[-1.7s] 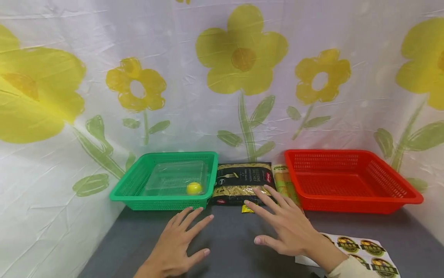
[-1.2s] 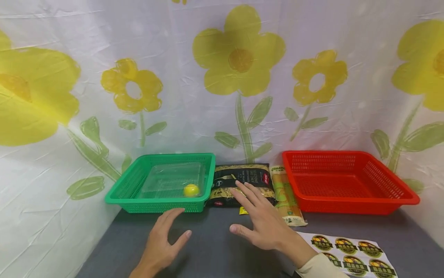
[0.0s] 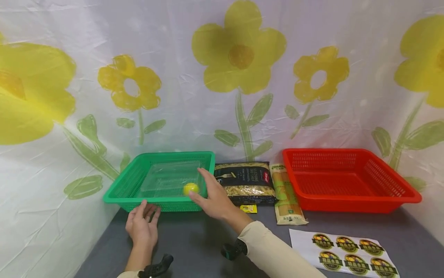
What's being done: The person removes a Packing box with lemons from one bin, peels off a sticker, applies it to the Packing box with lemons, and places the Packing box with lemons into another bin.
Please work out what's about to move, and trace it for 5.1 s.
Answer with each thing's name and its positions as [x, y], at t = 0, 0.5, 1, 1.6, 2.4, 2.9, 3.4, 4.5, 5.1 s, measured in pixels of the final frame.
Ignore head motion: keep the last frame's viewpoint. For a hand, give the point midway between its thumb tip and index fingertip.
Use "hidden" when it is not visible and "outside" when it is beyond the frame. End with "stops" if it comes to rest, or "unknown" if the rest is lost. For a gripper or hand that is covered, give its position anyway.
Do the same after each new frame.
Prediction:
clear plastic box with a lemon: [172, 178] [172, 178] [172, 178] [169, 179] [164, 178] [164, 169] [183, 165] [241, 188] [248, 212]
right hand: [189, 177] [186, 159] [192, 158] [184, 175] [184, 169] [191, 159] [213, 152] [269, 180] [275, 203]

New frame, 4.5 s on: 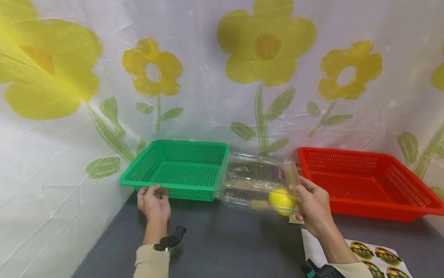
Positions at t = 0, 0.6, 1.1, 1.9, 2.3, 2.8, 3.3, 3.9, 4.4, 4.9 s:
clear plastic box with a lemon: [257, 183] [261, 208] [257, 218] stops
round black and yellow sticker: [338, 243] [338, 243] [338, 243] [338, 243] [338, 243] [338, 243] [338, 243] [337, 241] [337, 243] [332, 233]
left hand: [150, 185] [150, 184] [150, 184] [160, 186] [183, 192] [211, 203] [217, 208] stops
right hand: [286, 178] [290, 201] [285, 209] [288, 207] [304, 215] [318, 226] [324, 241] [326, 242] [328, 238] [323, 228]

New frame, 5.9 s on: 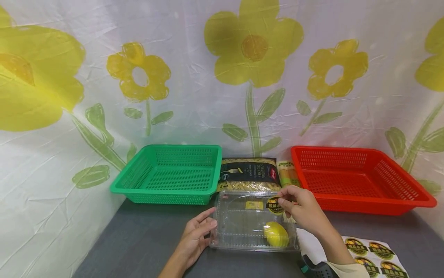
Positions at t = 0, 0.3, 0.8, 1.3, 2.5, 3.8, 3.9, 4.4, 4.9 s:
round black and yellow sticker: [276, 205] [263, 203] [255, 205] [252, 208] [253, 208] [253, 208] [253, 208] [253, 208] [254, 201]
right hand: [271, 199] [259, 197] [252, 200] [248, 203] [254, 197] [387, 200] [384, 202] [377, 197] [376, 197]

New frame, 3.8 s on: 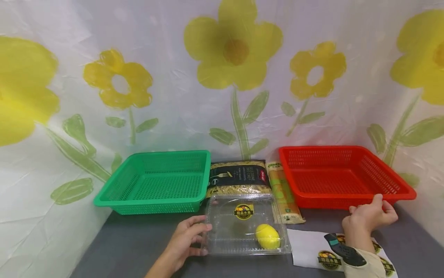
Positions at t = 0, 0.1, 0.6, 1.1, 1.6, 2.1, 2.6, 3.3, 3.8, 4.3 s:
clear plastic box with a lemon: [246, 225] [246, 225] [247, 225] [248, 217] [274, 191] [298, 173] [316, 162] [326, 170] [325, 173] [326, 175]
round black and yellow sticker: [243, 212] [243, 212] [243, 212] [245, 204] [269, 179] [293, 161] [311, 150] [326, 159] [326, 166] [326, 168]
left hand: [205, 218] [205, 219] [205, 222] [206, 215] [228, 188] [257, 170] [280, 163] [296, 165] [299, 170] [298, 170]
right hand: [372, 195] [369, 198] [362, 193] stops

